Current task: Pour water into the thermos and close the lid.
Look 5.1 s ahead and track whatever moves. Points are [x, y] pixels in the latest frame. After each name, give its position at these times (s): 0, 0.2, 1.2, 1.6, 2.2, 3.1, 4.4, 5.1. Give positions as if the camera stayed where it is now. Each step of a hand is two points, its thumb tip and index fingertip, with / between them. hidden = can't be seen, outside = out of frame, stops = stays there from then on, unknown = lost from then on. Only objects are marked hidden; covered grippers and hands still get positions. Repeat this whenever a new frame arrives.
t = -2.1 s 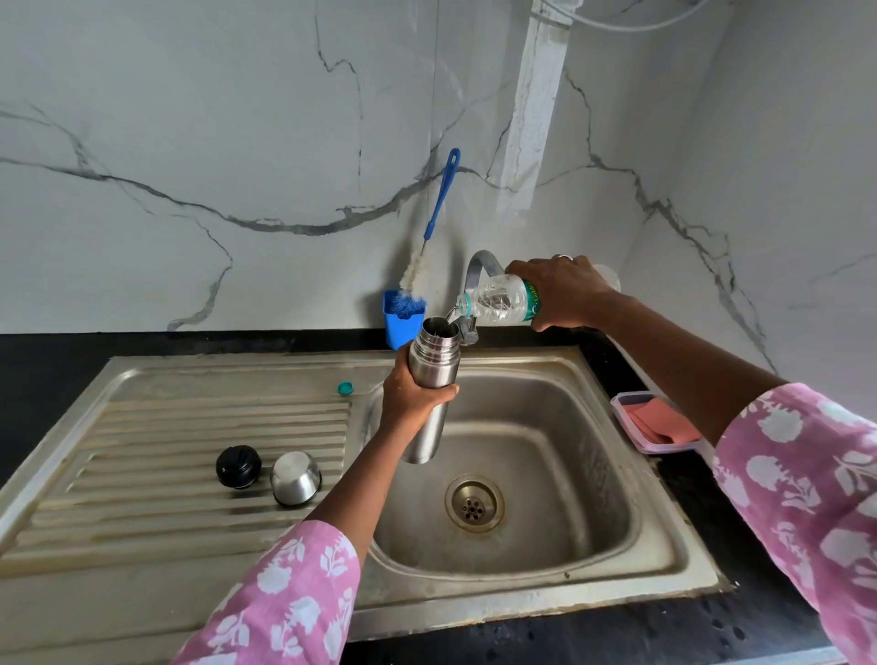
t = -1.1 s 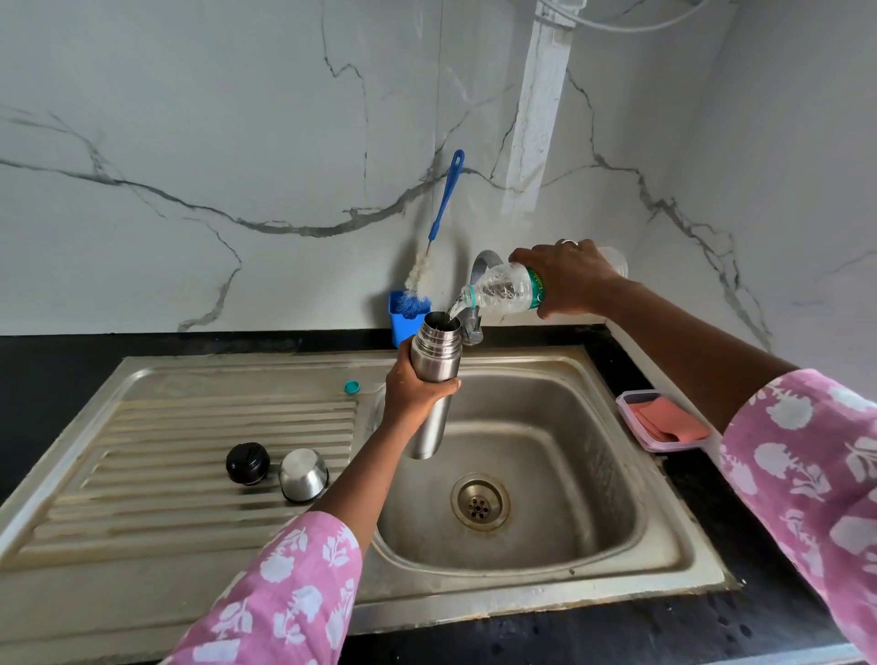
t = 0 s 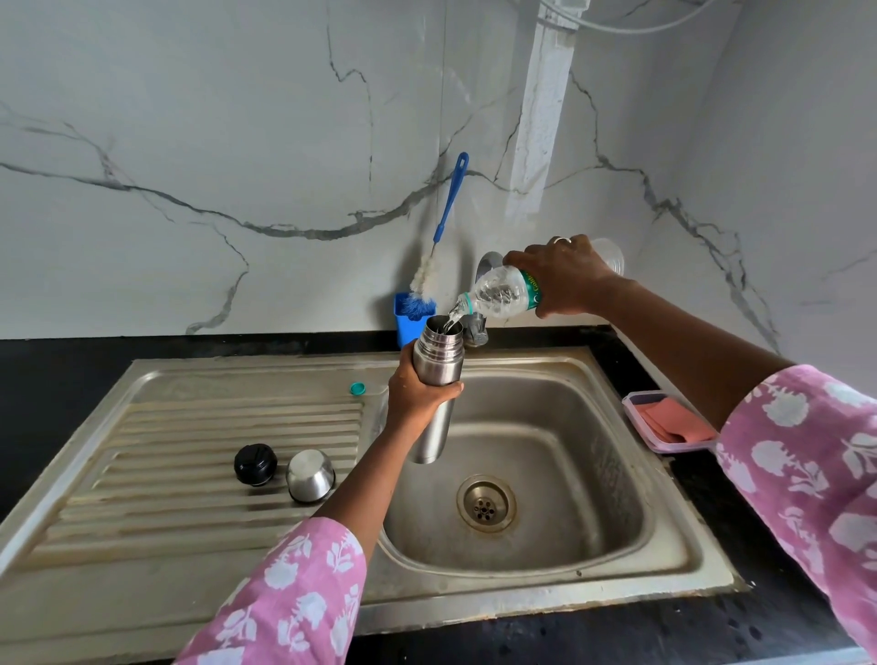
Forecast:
stainless steel thermos: [434, 389] [433, 389] [421, 381] [389, 363] [308, 364] [286, 367] stops
clear plastic water bottle with green label: [539, 281] [537, 278] [516, 259] [463, 228] [328, 222] [358, 306] [367, 403] [400, 416]
small teal bottle cap: [358, 389] [358, 389] [358, 389] [358, 389] [358, 389] [358, 389] [358, 367] [389, 343]
left hand: [460, 387]/[430, 345] [458, 386]/[426, 345] [446, 377]/[414, 338] [414, 357]/[381, 322] [332, 353]/[292, 329] [303, 348]/[245, 345] [379, 383]/[351, 377] [422, 399]/[398, 375]
right hand: [536, 311]/[508, 261] [535, 309]/[507, 261] [515, 281]/[478, 242] [480, 247]/[444, 233] [334, 242]/[310, 249] [361, 328]/[353, 277] [354, 372]/[355, 364] [395, 347]/[390, 338]

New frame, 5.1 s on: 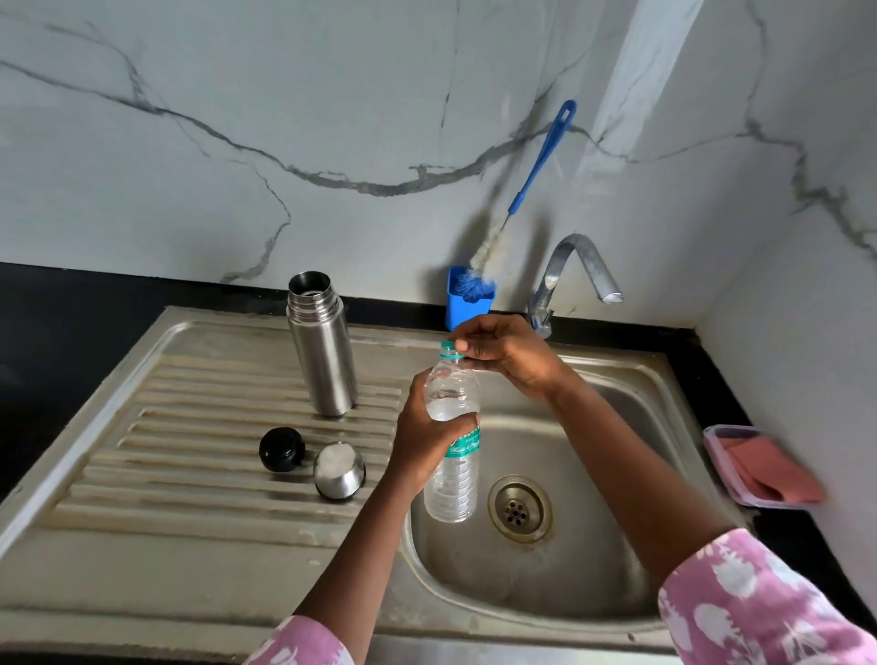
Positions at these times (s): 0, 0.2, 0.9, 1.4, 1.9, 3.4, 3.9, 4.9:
clear plastic water bottle with green label: [452, 436] [462, 449] [490, 399] [461, 335] [413, 282] [388, 277] stops
small teal bottle cap: [449, 346] [473, 354] hidden hidden [418, 239] [399, 222] stops
black thermos stopper: [282, 448] [282, 448] [282, 448] [282, 448] [282, 448] [282, 448] [277, 436] [304, 266]
left hand: [480, 418]/[453, 379] [494, 438]/[476, 389] [522, 429]/[512, 351] [493, 360]/[457, 302] [434, 280]/[392, 249] [348, 374]/[352, 350] [249, 404]/[249, 382] [351, 331]/[313, 299]
right hand: [455, 350]/[451, 339] [483, 361]/[457, 340] [528, 348]/[553, 367] [482, 291]/[504, 327] [407, 311]/[422, 283] [341, 407]/[335, 399] [281, 457]/[269, 426] [311, 293]/[279, 255]

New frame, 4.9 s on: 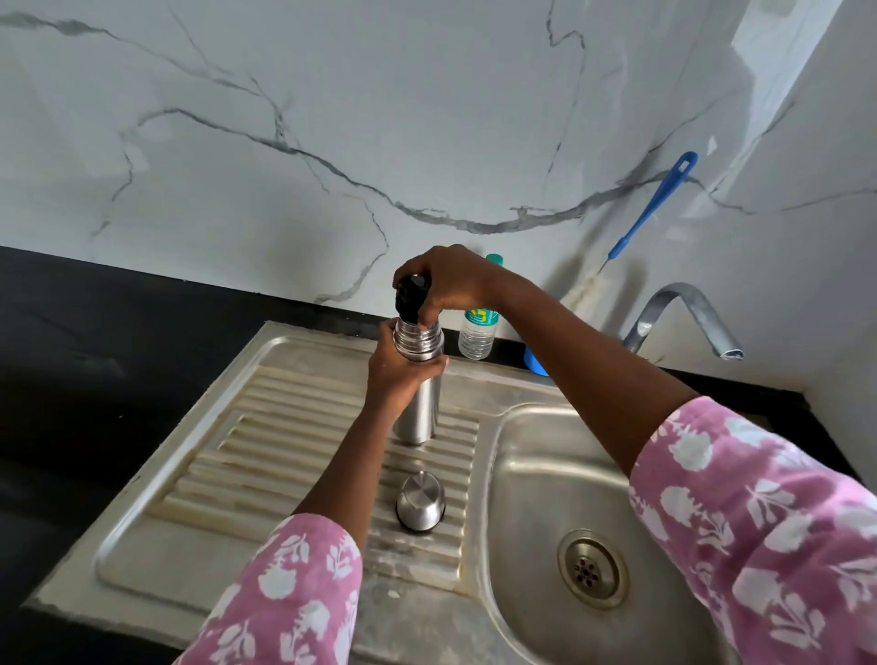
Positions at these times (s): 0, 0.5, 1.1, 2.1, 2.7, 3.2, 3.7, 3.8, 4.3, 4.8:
stainless steel thermos: [418, 384] [419, 388] [418, 389] [405, 390] [374, 424] [380, 434] [404, 433] stops
black thermos stopper: [414, 298] [413, 318] [412, 322] hidden [382, 354] [387, 363] hidden hidden hidden hidden
steel thermos cup lid: [421, 500] [421, 500] [421, 500] [421, 500] [419, 503] [454, 357] [410, 371] [415, 370] [414, 370] [403, 369]
left hand: [445, 362]/[414, 328] [448, 362]/[414, 328] [441, 362]/[405, 331] [457, 339]/[400, 305] [407, 400]/[359, 355] [413, 409]/[367, 360] [435, 404]/[385, 361] [441, 402]/[388, 355] [437, 401]/[384, 354] [433, 400]/[376, 359]
right hand: [421, 324]/[393, 286] [418, 342]/[405, 315] [417, 340]/[398, 318] [393, 277]/[407, 284] [416, 526]/[402, 456] [443, 378]/[458, 330] [410, 397]/[384, 336] [396, 392]/[408, 348] [430, 394]/[386, 344] [408, 392]/[402, 345]

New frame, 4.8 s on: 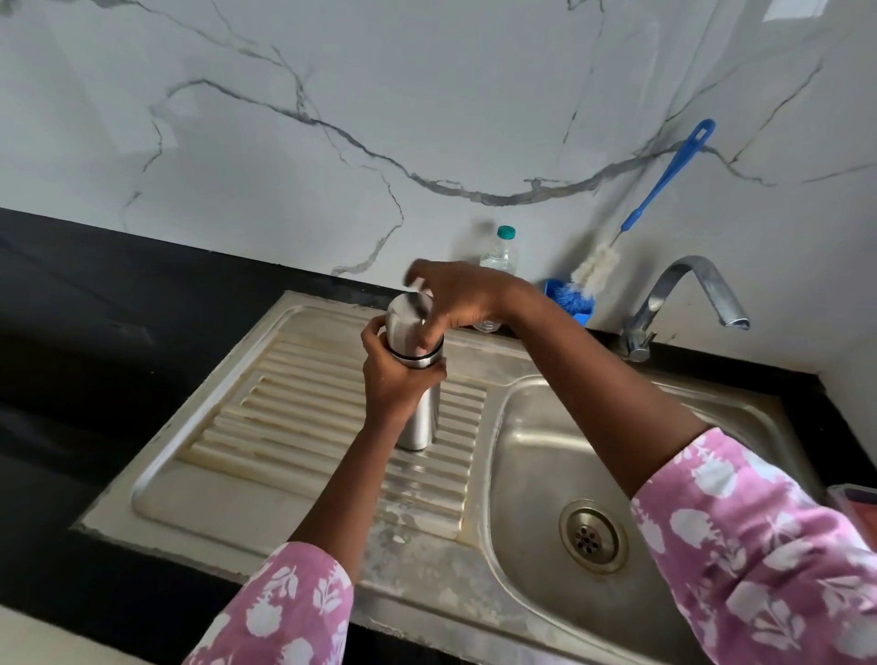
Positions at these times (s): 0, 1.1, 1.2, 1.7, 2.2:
stainless steel thermos: [417, 389] [432, 374] [434, 369] [430, 368] [398, 370]
steel thermos cup lid: [412, 326] [434, 304] [433, 291] [424, 283] [389, 300]
left hand: [441, 361]/[388, 321] [467, 357]/[422, 312] [466, 351]/[428, 307] [455, 327]/[413, 294] [428, 336]/[384, 317]
right hand: [417, 348]/[412, 307] [402, 316]/[443, 284] [423, 338]/[421, 270] [397, 289]/[413, 248] [358, 315]/[384, 274]

